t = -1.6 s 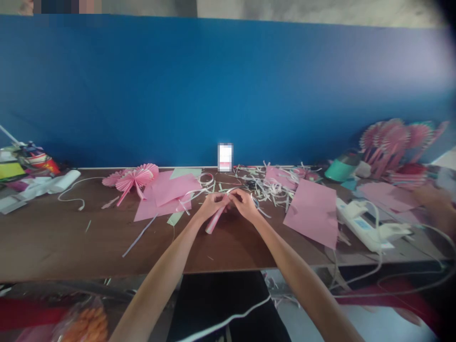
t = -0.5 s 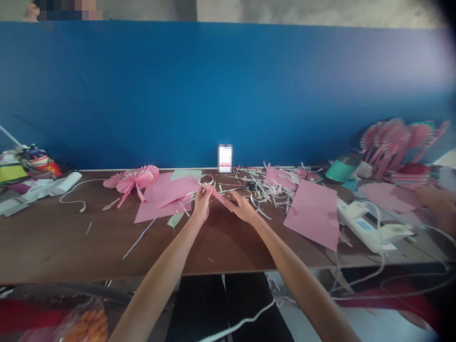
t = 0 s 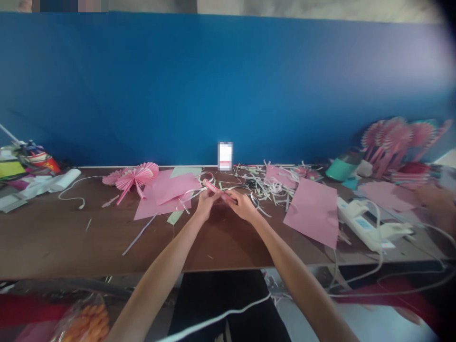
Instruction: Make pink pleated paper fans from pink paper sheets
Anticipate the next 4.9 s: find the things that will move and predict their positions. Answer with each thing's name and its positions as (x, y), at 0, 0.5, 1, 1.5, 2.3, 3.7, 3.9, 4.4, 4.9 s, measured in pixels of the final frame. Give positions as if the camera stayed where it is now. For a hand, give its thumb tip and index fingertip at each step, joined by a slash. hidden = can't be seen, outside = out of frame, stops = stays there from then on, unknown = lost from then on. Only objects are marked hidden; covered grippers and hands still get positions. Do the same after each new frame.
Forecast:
folded pink pleated paper: (219, 193) (221, 195) (220, 194) (218, 195) (222, 209) stops
left hand: (222, 193)/(222, 193) (212, 186)/(214, 190) (210, 185)/(212, 187) (220, 188)/(224, 190) (229, 194)/(232, 194) stops
right hand: (227, 200)/(223, 193) (230, 200)/(224, 195) (228, 199)/(224, 194) (229, 196)/(226, 198) (235, 194)/(227, 189) (234, 198)/(225, 192) stops

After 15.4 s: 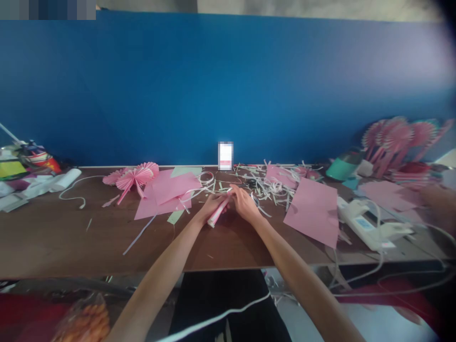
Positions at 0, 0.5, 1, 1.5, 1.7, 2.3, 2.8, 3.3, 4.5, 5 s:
folded pink pleated paper: (219, 210) (220, 213) (218, 212) (219, 212) (218, 212) (218, 213) (219, 211) (220, 211) (213, 199) (210, 195)
left hand: (228, 195)/(232, 200) (230, 197)/(234, 202) (229, 195)/(232, 199) (230, 196)/(233, 200) (229, 196)/(232, 201) (229, 196)/(232, 201) (228, 195)/(233, 200) (229, 195)/(233, 199) (209, 186)/(211, 186) (209, 183)/(209, 182)
right hand: (235, 196)/(229, 185) (233, 200)/(224, 189) (233, 200)/(227, 197) (235, 196)/(230, 195) (234, 197)/(229, 195) (234, 199)/(228, 196) (234, 198)/(228, 192) (233, 198)/(228, 191) (241, 197)/(232, 189) (278, 188)/(282, 177)

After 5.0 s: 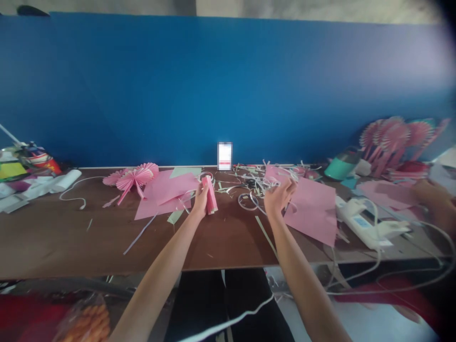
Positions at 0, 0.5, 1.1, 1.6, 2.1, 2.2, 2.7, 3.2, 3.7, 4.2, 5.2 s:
folded pink pleated paper: (209, 195) (219, 197) (224, 205) (223, 207) (222, 198) (220, 195) (218, 194) (218, 198) (217, 199) (219, 200) (221, 202)
left hand: (209, 183)/(208, 182) (220, 189)/(221, 187) (230, 195)/(232, 201) (230, 196)/(233, 202) (223, 191)/(227, 193) (220, 189)/(222, 189) (218, 189)/(217, 189) (218, 189)/(216, 188) (216, 187)/(216, 190) (217, 187)/(216, 188) (222, 193)/(221, 194)
right hand: (277, 188)/(280, 177) (233, 200)/(222, 194) (236, 190)/(235, 194) (237, 192)/(237, 196) (237, 190)/(232, 185) (233, 194)/(229, 186) (227, 205)/(221, 192) (233, 200)/(226, 191) (227, 203)/(220, 198) (229, 202)/(225, 194) (228, 203)/(224, 196)

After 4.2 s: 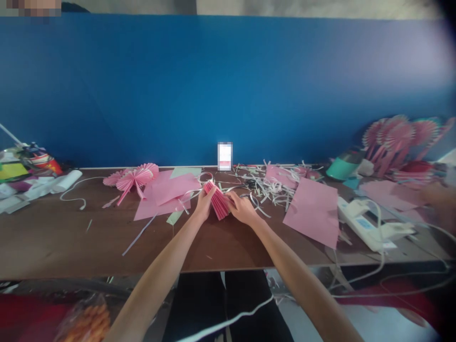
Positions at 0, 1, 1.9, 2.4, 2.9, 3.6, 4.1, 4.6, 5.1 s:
left hand: (216, 188)/(215, 189) (221, 193)/(221, 194) (225, 196)/(224, 195) (218, 191)/(216, 193) (221, 195)/(222, 196) (222, 193)/(225, 192) (220, 193)/(223, 193) (225, 197)/(225, 195) (226, 200)/(226, 195)
right hand: (229, 203)/(225, 195) (228, 204)/(224, 197) (231, 200)/(228, 200) (236, 204)/(221, 194) (226, 206)/(221, 205) (228, 203)/(222, 200) (227, 201)/(225, 200) (231, 205)/(228, 205) (230, 204)/(228, 203)

